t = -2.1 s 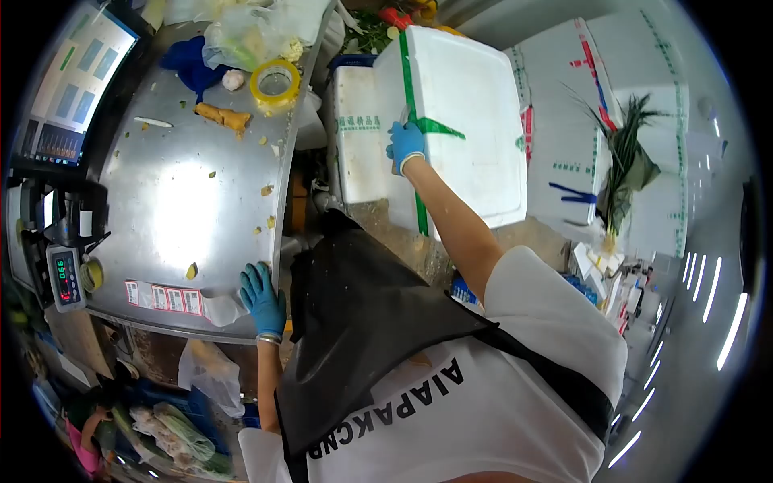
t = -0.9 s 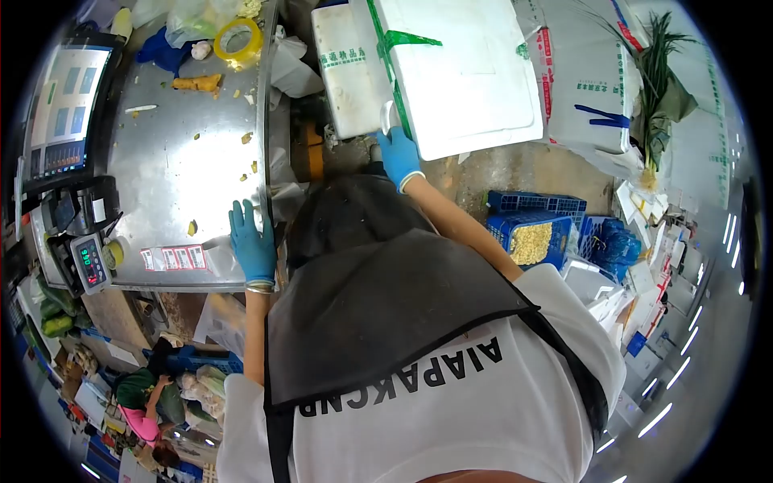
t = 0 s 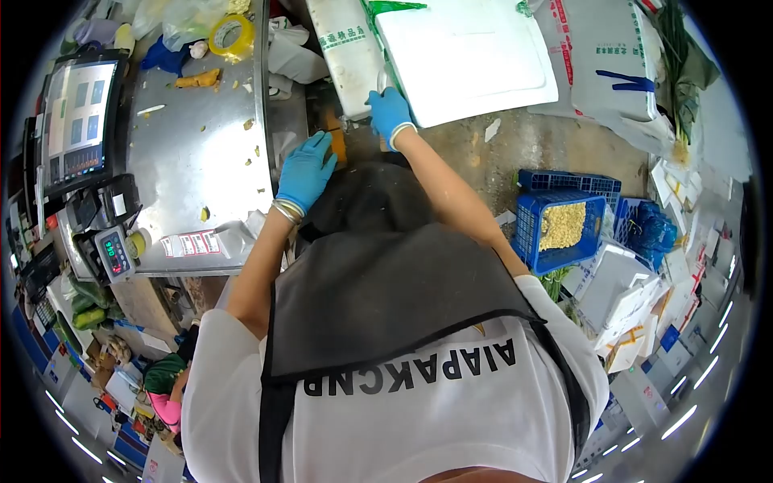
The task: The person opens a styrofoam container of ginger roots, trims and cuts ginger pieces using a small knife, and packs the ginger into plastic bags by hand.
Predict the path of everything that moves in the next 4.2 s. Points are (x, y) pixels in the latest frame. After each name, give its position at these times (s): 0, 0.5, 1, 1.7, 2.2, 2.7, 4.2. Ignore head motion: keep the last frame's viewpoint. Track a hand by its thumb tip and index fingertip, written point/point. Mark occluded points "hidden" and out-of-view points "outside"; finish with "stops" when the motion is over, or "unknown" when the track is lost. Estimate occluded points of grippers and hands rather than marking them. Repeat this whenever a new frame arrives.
white styrofoam lid: (469, 58) (469, 58) (456, 15) hidden hidden hidden (645, 299)
small curved knife: (382, 89) (489, 152) (566, 71) outside outside outside hidden
left hand: (333, 156)/(327, 139) (326, 166)/(321, 152) (430, 70)/(406, 67) unknown
right hand: (371, 98)/(375, 107) (479, 156)/(476, 160) (562, 69)/(550, 77) outside outside outside (627, 359)/(623, 355)

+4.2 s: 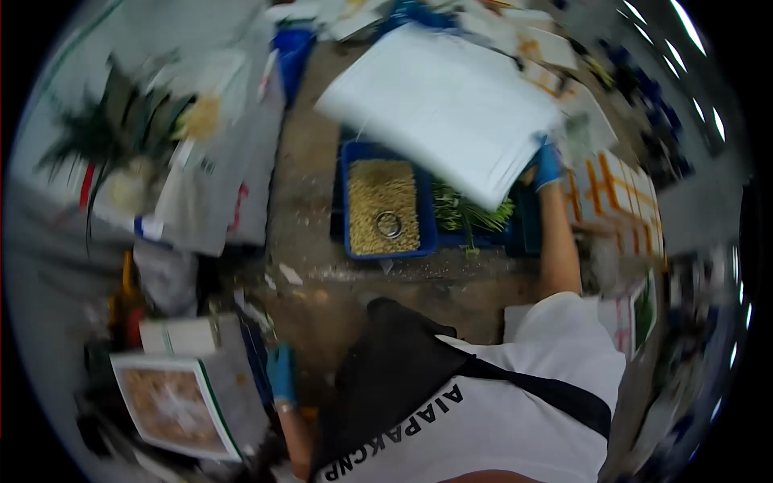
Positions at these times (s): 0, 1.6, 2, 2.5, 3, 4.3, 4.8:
small curved knife: hidden hidden (143, 389) (139, 392) hidden hidden (183, 365)
clear plastic box liner: (172, 405) (172, 405) (175, 400) (169, 416) (150, 399) (176, 425) (208, 402)
left hand: (285, 348)/(290, 348) (244, 476)/(240, 475) (169, 411)/(157, 409) (170, 450)/(163, 444) (105, 446)/(104, 446) (185, 464)/(175, 464) (219, 466)/(220, 464)
right hand: (545, 134)/(537, 141) (172, 284)/(172, 277) (155, 393)/(134, 385) (145, 401)/(148, 394) (70, 370)/(69, 365) (133, 307)/(131, 300) (187, 362)/(183, 359)

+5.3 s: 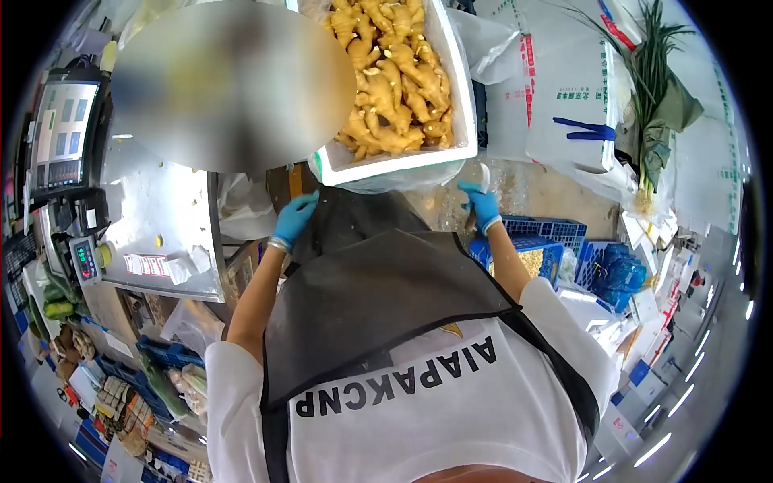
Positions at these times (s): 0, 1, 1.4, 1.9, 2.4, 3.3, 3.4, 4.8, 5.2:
small curved knife: (483, 184) hidden hidden hidden hidden (408, 62) (429, 62) hidden (508, 33)
large knobby ginger root: hidden (433, 59) (436, 29) (402, 70) (394, 50) (386, 69) (416, 63) (482, 28) (476, 34)
left hand: (308, 209)/(313, 202) (310, 199)/(310, 182) (335, 121)/(332, 111) (353, 95)/(386, 104) (400, 79)/(352, 49) (378, 77)/(409, 75) (401, 73)/(436, 76) (467, 38)/(490, 48) (458, 40)/(480, 53)
right hand: (473, 189)/(469, 180) (427, 69)/(433, 49) (454, 10)/(437, 8) (418, 52)/(411, 46) (404, 37)/(399, 36) (429, 78)/(421, 70) (447, 79)/(443, 73) (523, 50)/(517, 49) (494, 34)/(487, 37)

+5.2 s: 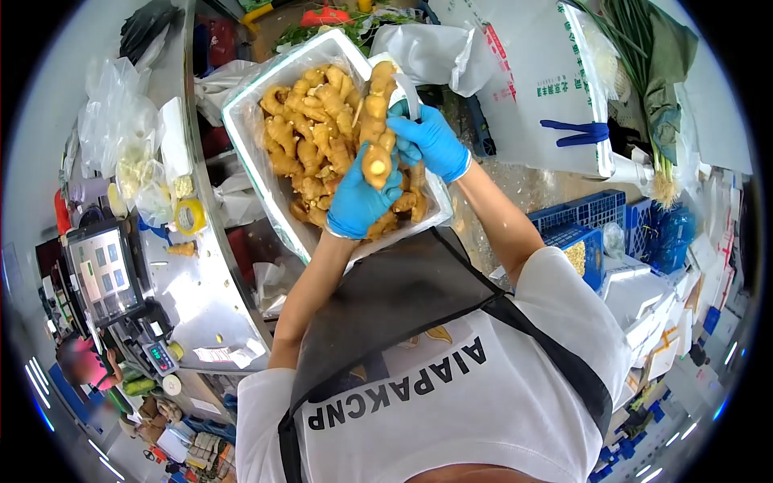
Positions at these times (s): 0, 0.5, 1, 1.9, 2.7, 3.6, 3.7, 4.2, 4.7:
small curved knife: (412, 103) (406, 101) (399, 107) (407, 92) hidden (272, 395) (276, 392) (239, 346) (199, 280)
large knobby ginger root: (378, 124) (376, 128) (381, 136) (378, 130) (266, 239) (274, 375) (271, 372) (278, 378) (278, 378)
left hand: (361, 146)/(391, 146) (370, 160)/(373, 138) (376, 158)/(387, 154) (374, 159)/(352, 149) (245, 316)/(247, 304) (277, 417)/(278, 415) (278, 415)/(278, 413) (289, 421)/(299, 419) (284, 416)/(299, 417)
right hand: (393, 119)/(391, 122) (417, 108)/(417, 99) (413, 120)/(409, 111) (391, 109)/(393, 108) (280, 218)/(279, 212) (266, 408)/(270, 404) (270, 407)/(275, 401) (209, 313)/(196, 308) (216, 376)/(216, 370)

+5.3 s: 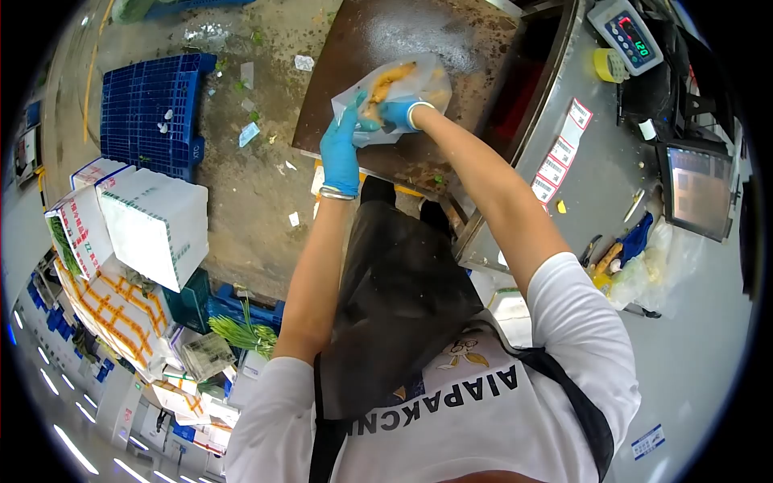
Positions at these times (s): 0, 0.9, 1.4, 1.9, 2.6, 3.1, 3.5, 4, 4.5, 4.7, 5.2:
large knobby ginger root: (386, 85) (386, 85) (386, 85) (404, 85) (481, 187) (537, 292) (527, 270) (518, 249) (523, 261) (526, 266) (527, 274)
translucent plastic bag: (393, 97) (394, 92) (405, 99) (435, 102) (566, 397) (566, 328) (547, 303) (522, 274) (537, 292) (535, 287) (532, 281)
small ginger piece: (372, 115) (523, 166) (581, 264) (580, 271) stops
left hand: (350, 110)/(360, 100) (338, 105)/(334, 106) (323, 125)/(284, 135) (359, 71)/(377, 79) (549, 444)/(575, 400) (529, 404)/(575, 351) (550, 332)/(583, 308) (508, 302)/(496, 298) (539, 306)/(549, 280) (538, 314)/(551, 288) (557, 288)/(545, 270)
right hand: (384, 100)/(382, 96) (528, 180)/(546, 154) (583, 270)/(600, 269) (565, 270)/(580, 257) (561, 359)/(597, 314) (575, 364)/(573, 349) (552, 345)/(551, 329) (543, 299)/(543, 284) (564, 310)/(556, 294) (539, 313)/(534, 298) (548, 272)/(545, 260)

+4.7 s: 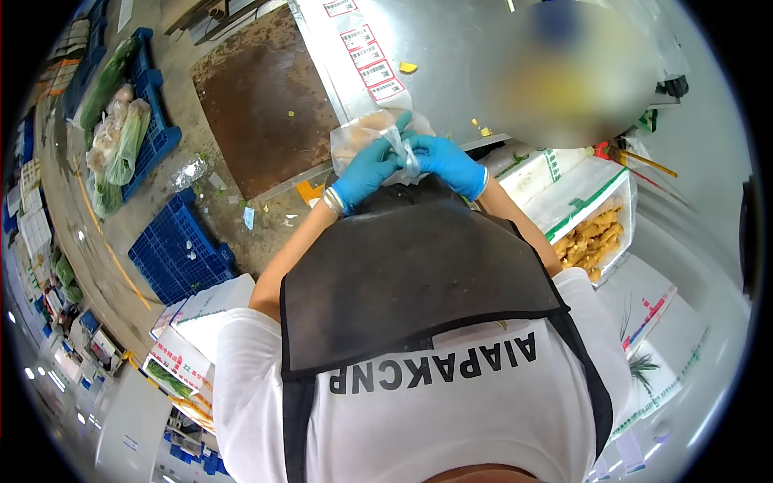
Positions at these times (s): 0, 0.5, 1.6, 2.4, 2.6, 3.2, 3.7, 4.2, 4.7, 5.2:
large knobby ginger root: (372, 136) (402, 140) (404, 130) (357, 187) (279, 200) (57, 151) hidden hidden hidden hidden
translucent plastic bag: (380, 142) (399, 141) (405, 136) (338, 176) (258, 201) (56, 152) (114, 126) hidden hidden hidden
translucent plastic bag: hidden hidden hidden hidden hidden hidden hidden hidden (445, 149) (437, 224)
left hand: (405, 160)/(408, 129) (387, 124)/(370, 124) (399, 125)/(383, 101) (313, 184)/(309, 169) (230, 215)/(228, 208) (81, 141)/(80, 141) (400, 129)/(390, 94) (425, 139)/(405, 109) (431, 138)/(412, 111) (424, 238)/(419, 228)
right hand: (409, 158)/(400, 151) (433, 121)/(425, 116) (460, 57)/(460, 55) (363, 171)/(339, 160) (310, 181)/(299, 164) (303, 214)/(313, 199) (386, 225)/(390, 209) (474, 188)/(473, 186) (450, 157)/(450, 155) (423, 273)/(426, 272)

